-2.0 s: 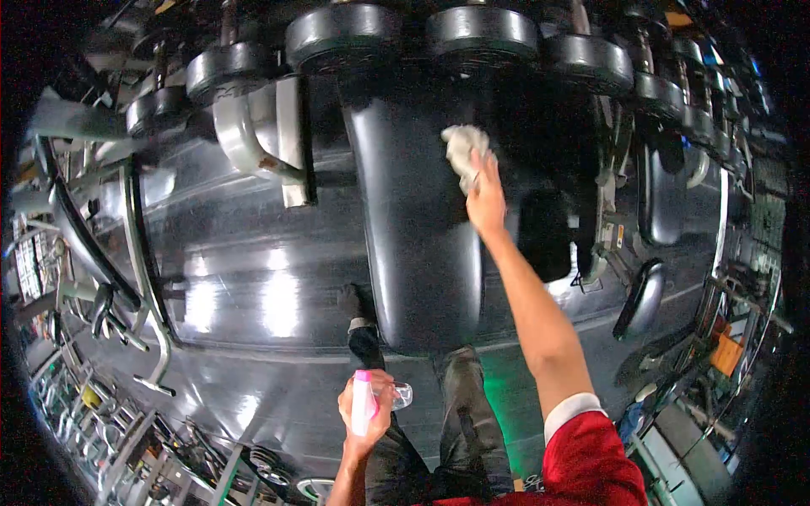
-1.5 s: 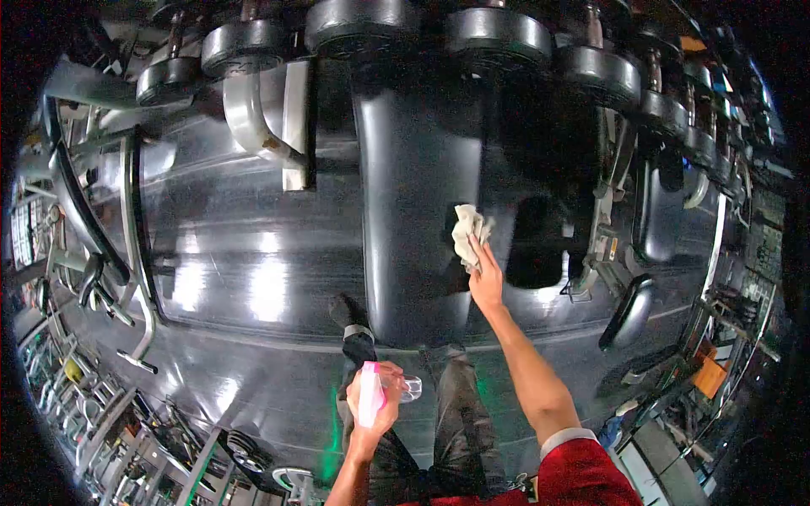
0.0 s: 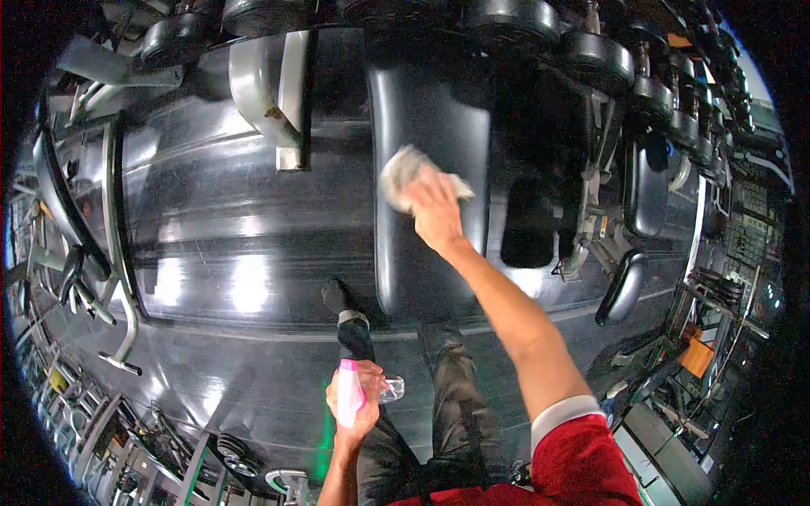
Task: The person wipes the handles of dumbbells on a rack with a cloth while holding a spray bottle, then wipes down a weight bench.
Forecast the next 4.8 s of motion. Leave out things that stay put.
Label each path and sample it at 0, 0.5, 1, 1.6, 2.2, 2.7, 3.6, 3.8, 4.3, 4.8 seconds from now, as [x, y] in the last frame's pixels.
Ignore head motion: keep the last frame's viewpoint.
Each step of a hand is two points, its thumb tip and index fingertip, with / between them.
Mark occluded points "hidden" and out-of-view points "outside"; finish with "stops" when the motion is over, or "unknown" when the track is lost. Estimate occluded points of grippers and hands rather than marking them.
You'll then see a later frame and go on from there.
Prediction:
beige cleaning cloth: [415, 178] [386, 217] [378, 212] [398, 311] [471, 296] [496, 137] [482, 125] [473, 219] [465, 188] [406, 305]
spray bottle with pink and white trigger head: [358, 391] [356, 394] [340, 392] [317, 390] [344, 381] [385, 372] [385, 385] [379, 386] [363, 394] [367, 400]
left hand: [375, 376]/[375, 376] [373, 380]/[369, 376] [364, 377]/[359, 377] [336, 375]/[331, 372] [363, 368]/[359, 367] [401, 359]/[395, 354] [400, 373]/[397, 368] [397, 374]/[393, 369] [379, 381]/[377, 378] [385, 385]/[381, 384]
right hand: [423, 206]/[410, 189] [395, 223]/[378, 226] [387, 223]/[376, 224] [406, 333]/[388, 320] [493, 298]/[481, 301] [499, 162]/[493, 135] [471, 153]/[463, 128] [462, 254]/[450, 232] [455, 206]/[451, 180] [422, 330]/[405, 323]

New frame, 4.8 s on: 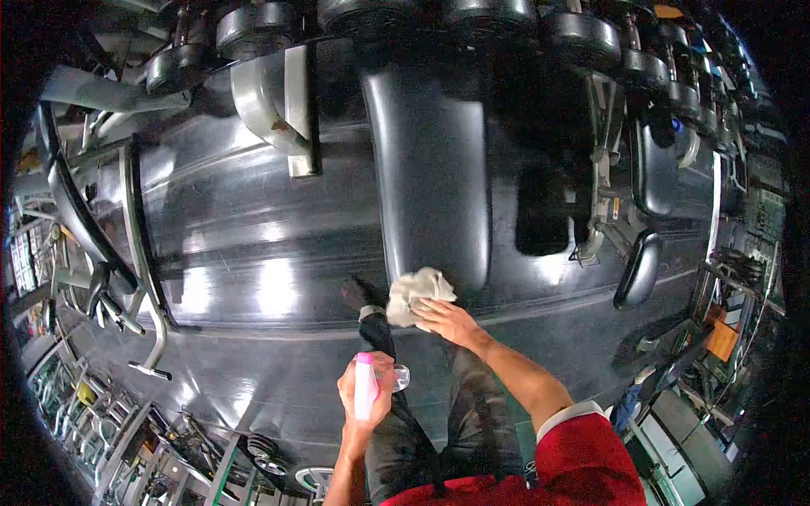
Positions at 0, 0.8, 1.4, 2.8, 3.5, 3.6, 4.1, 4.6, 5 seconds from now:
beige cleaning cloth: [418, 296] [397, 344] [582, 409] [730, 286] hidden hidden hidden hidden hidden
spray bottle with pink and white trigger head: [372, 383] [386, 463] outside hidden hidden hidden hidden hidden hidden
left hand: [389, 369]/[385, 368] [411, 456]/[407, 448] outside unknown
right hand: [434, 320]/[417, 313] [400, 334]/[394, 321] [604, 418]/[597, 393] [748, 304]/[735, 270] unknown

